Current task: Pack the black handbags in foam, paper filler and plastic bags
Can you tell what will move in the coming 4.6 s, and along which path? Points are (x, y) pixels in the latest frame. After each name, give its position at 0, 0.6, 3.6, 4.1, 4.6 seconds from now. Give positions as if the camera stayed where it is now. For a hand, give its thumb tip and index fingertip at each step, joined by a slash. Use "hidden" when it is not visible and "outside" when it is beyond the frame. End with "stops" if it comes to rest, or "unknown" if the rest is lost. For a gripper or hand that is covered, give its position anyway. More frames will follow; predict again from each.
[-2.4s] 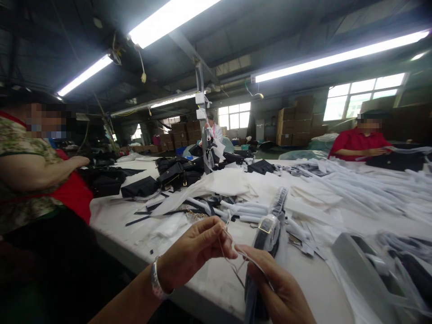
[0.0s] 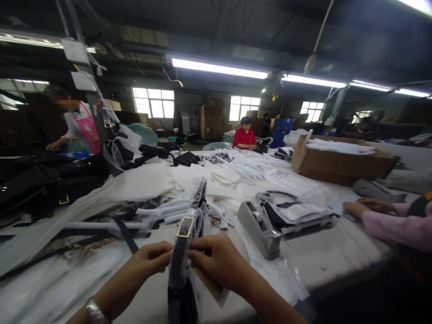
foam-wrapped black handbag: (185, 274) (185, 274) (185, 274) (190, 270) (187, 264)
paper hang tag with string: (211, 285) (199, 281) hidden (194, 320) hidden
left hand: (180, 254)/(183, 259) (136, 280)/(143, 265) unknown
right hand: (188, 255)/(177, 251) (204, 266)/(194, 266) (193, 284)/(185, 278) (182, 301)/(177, 280) (211, 256)/(209, 242)

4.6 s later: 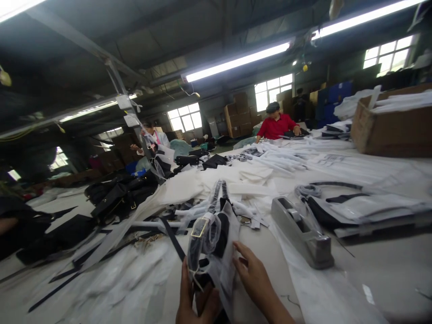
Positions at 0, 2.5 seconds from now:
foam-wrapped black handbag: (215, 261) (269, 245)
right hand: (237, 256)/(234, 241) (304, 241)/(296, 238)

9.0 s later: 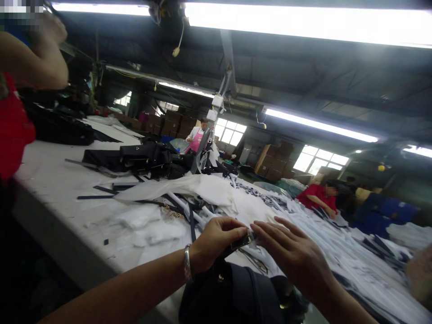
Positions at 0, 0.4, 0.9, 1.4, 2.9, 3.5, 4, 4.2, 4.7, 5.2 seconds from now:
black handbag with gold clasp: (236, 297) (231, 298) (233, 302) (231, 302) (242, 299) (250, 304) (249, 310) (253, 314) (250, 310) (240, 297)
left hand: (250, 230)/(250, 232) (248, 232)/(250, 228) (253, 240)/(258, 231) (250, 236)/(252, 235) (243, 235)/(246, 243) (232, 226)/(241, 220) (232, 241)/(235, 249) (243, 233)/(243, 222) (243, 239)/(237, 226) (219, 265)/(210, 238)
right hand: (264, 241)/(252, 227) (268, 239)/(258, 228) (266, 249)/(252, 237) (262, 249)/(250, 231) (262, 244)/(248, 230) (277, 238)/(266, 222) (291, 255)/(284, 238) (294, 254)/(287, 236) (294, 272)/(284, 262) (279, 293)/(276, 282)

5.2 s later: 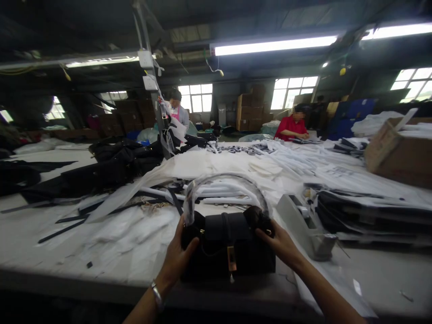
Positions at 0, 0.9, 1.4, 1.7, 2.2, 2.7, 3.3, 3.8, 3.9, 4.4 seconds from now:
black handbag with gold clasp: (227, 246) (233, 253) (234, 257) (238, 255) (235, 253) (235, 253) (234, 254) (232, 250) (232, 250) (232, 246)
left hand: (195, 235)/(185, 214) (231, 228)/(233, 235) (243, 246)/(238, 246) (252, 230)/(243, 231) (139, 309)/(140, 313) outside/(148, 311) (228, 202)/(228, 202) (226, 206)/(229, 203) (225, 207)/(230, 202) (225, 223)/(231, 212)
right hand: (256, 228)/(257, 219) (243, 258)/(235, 250) (248, 261)/(241, 258) (250, 260)/(242, 259) (246, 265)/(240, 260) (241, 286)/(233, 262) (231, 210)/(230, 203) (228, 208)/(228, 203) (228, 209)/(228, 203) (230, 214)/(224, 212)

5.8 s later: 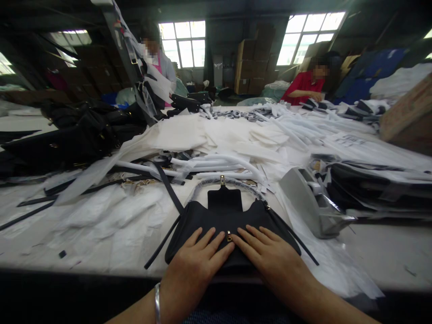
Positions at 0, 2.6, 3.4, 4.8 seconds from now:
black handbag with gold clasp: (231, 236) (220, 226) stops
white foam sheet: hidden (206, 226) (206, 216) (216, 227)
left hand: (219, 258)/(234, 243) (218, 265)/(228, 250) (220, 267)/(229, 254) (207, 275)/(220, 262)
right hand: (251, 254)/(230, 237) (251, 226)/(232, 232) (218, 248)/(215, 214) (245, 258)/(233, 220)

